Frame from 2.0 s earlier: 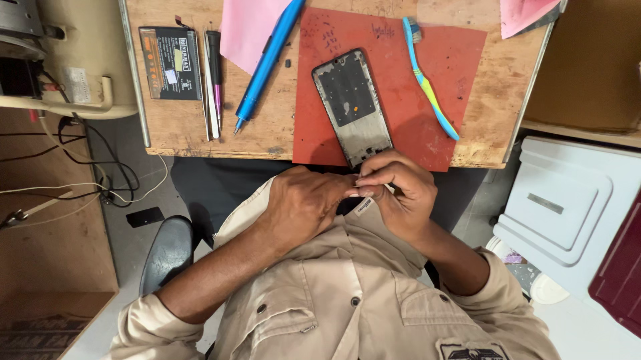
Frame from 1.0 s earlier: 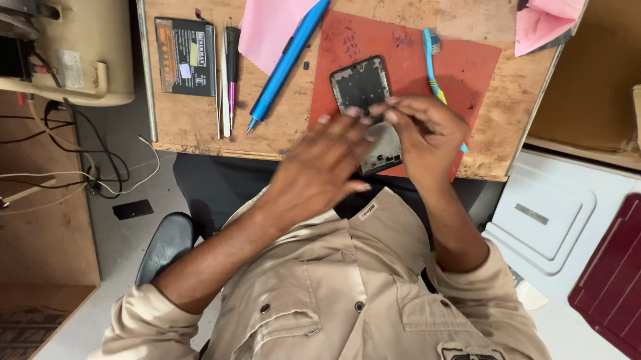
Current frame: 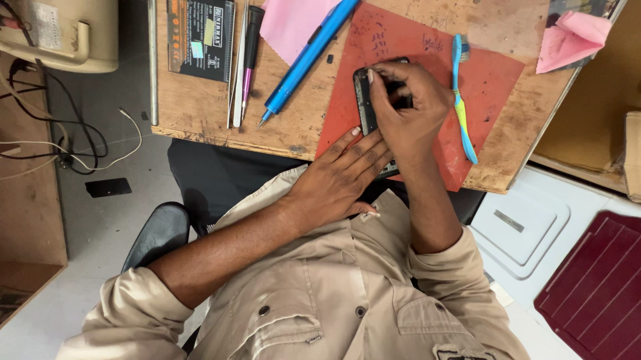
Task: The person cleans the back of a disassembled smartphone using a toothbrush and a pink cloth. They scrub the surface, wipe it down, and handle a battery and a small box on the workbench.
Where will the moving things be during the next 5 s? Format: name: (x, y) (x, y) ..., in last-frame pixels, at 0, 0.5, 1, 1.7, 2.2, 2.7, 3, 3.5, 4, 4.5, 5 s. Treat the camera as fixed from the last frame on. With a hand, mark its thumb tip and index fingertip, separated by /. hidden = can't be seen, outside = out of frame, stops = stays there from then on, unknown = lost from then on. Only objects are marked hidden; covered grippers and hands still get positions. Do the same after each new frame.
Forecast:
right hand: (375, 71)/(381, 65) (377, 74)/(386, 78) (373, 78)/(382, 82) (382, 76)/(389, 77) (393, 76)/(401, 79) (400, 78)/(408, 79) (389, 86)/(394, 85) (389, 83)/(393, 84) (387, 83)/(391, 85) (392, 83)/(398, 83) (393, 80)/(399, 81)

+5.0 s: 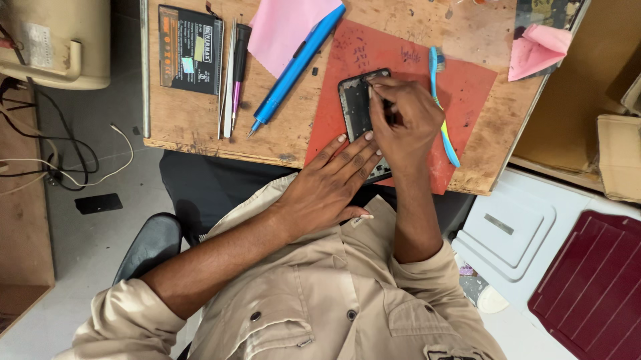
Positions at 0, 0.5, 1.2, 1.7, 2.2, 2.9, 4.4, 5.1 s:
right hand: (374, 89)/(379, 90) (379, 88)/(382, 95) (388, 82)/(391, 85) (389, 84)/(397, 82) (385, 88)/(393, 83) (381, 88)/(389, 85) (379, 86)/(386, 85) (385, 79)/(390, 83)

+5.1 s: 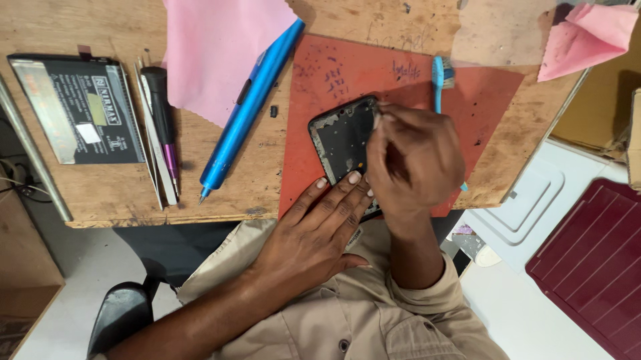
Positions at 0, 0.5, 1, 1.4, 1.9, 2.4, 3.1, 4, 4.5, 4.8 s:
disassembled smartphone frame: (358, 156) (358, 156) (356, 159) (356, 163) (363, 164) (364, 168) (359, 167) (356, 164) (362, 170) (357, 169)
blue and green toothbrush: (445, 128) (445, 128) (445, 128) (479, 139) (442, 134) (472, 134) (402, 156) (376, 253) (375, 251) (396, 235)
left hand: (366, 267)/(367, 193) (366, 268)/(367, 191) (366, 266)/(369, 190) (362, 271)/(371, 193) (367, 266)/(376, 193) (367, 268)/(376, 196) (367, 264)/(371, 193) (342, 236)/(367, 192) (331, 222)/(364, 185) (341, 229)/(361, 183)
right hand: (380, 111)/(386, 124) (386, 116)/(389, 132) (428, 133)/(439, 125) (461, 127)/(469, 122) (424, 133)/(412, 135) (455, 130)/(451, 127) (401, 159)/(397, 147) (373, 252)/(366, 246) (362, 251)/(359, 243) (392, 235)/(388, 226)

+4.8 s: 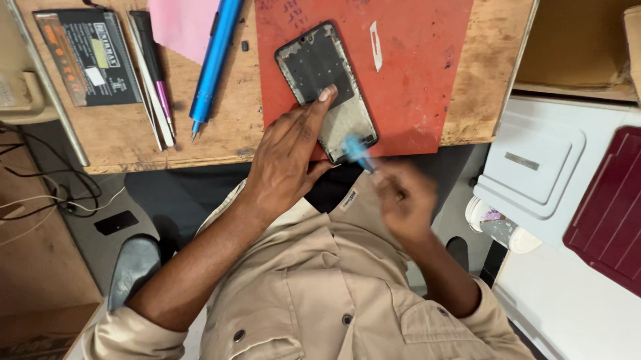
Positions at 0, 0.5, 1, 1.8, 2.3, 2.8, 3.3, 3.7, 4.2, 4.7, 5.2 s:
disassembled smartphone frame: (327, 93) (327, 94) (330, 90) (334, 83) (334, 83) (331, 85) (333, 83) (336, 81) (336, 81) (331, 83) (333, 86)
blue and green toothbrush: (391, 184) (395, 177) (434, 167) (402, 127) (403, 124) (406, 119) (417, 90) (448, 113) (354, 94) (364, 29) outside
left hand: (329, 170)/(326, 92) (339, 176)/(328, 97) (306, 157)/(346, 112) (345, 201)/(359, 160) (346, 200)/(359, 157) (343, 201)/(358, 158) (337, 206)/(353, 162) (334, 206)/(349, 164) (333, 197)/(341, 154) (342, 193)/(344, 150) (320, 203)/(344, 149)
right hand: (382, 176)/(377, 168) (388, 162)/(380, 154) (407, 165)/(401, 153) (357, 138)/(351, 135) (355, 138)/(347, 130) (348, 138)/(349, 134) (377, 114)/(366, 111) (394, 110)/(377, 103) (335, 142)/(323, 142) (333, 61)/(333, 72) (347, 11)/(340, 29)

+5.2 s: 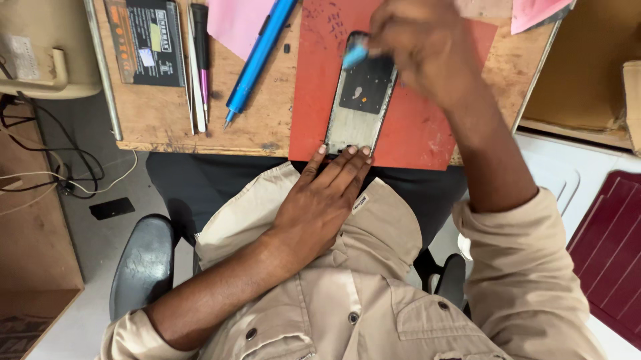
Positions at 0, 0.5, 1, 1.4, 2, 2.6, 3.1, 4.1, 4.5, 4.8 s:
disassembled smartphone frame: (361, 97) (362, 99) (363, 98) (361, 100) (364, 107) (362, 103) (361, 57) (405, 131) (391, 129) (393, 144)
blue and green toothbrush: (409, 20) (425, 15) (451, 51) (448, 54) (488, 52) (491, 87) stops
left hand: (335, 206)/(364, 157) (332, 203)/(367, 156) (335, 202)/(367, 153) (337, 203)/(366, 155) (346, 216)/(369, 154) (358, 94)/(354, 34) (359, 12)/(349, 10) (401, 136)/(352, 52) (374, 115)/(330, 61) (357, 98)/(345, 78)
right hand: (385, 32)/(376, 47) (392, 22)/(388, 27) (406, 40)/(406, 42) (405, 48)/(401, 48) (459, 42)/(463, 32) (401, 80)/(420, 63) (406, 69)/(417, 70) (454, 167)/(455, 153) (429, 162)/(433, 158) (424, 167)/(432, 156)

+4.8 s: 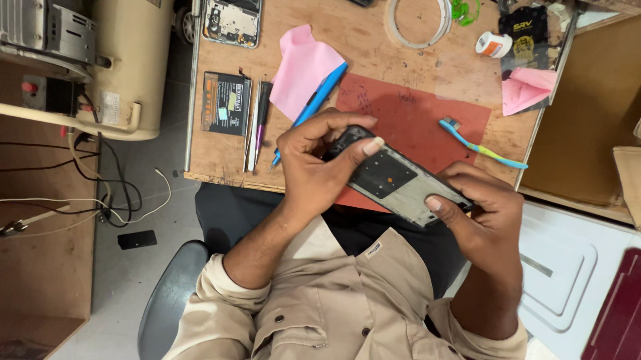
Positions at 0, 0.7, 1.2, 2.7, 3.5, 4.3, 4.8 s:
disassembled smartphone frame: (398, 178) (404, 178) (449, 217) (413, 160) stops
small scalpel blade: hidden (431, 162) (501, 170) (442, 109) stops
left hand: (371, 144)/(362, 130) (366, 140)/(360, 142) (398, 229)/(396, 193) (364, 126)/(345, 71) (445, 250)/(441, 171) (394, 217)/(386, 117) (423, 245)/(422, 166)
right hand: (425, 201)/(432, 194) (427, 186)/(439, 180) (475, 221)/(490, 193) (439, 138)/(451, 110) (470, 160)/(435, 78) (406, 231)/(396, 113) (408, 223)/(379, 116)

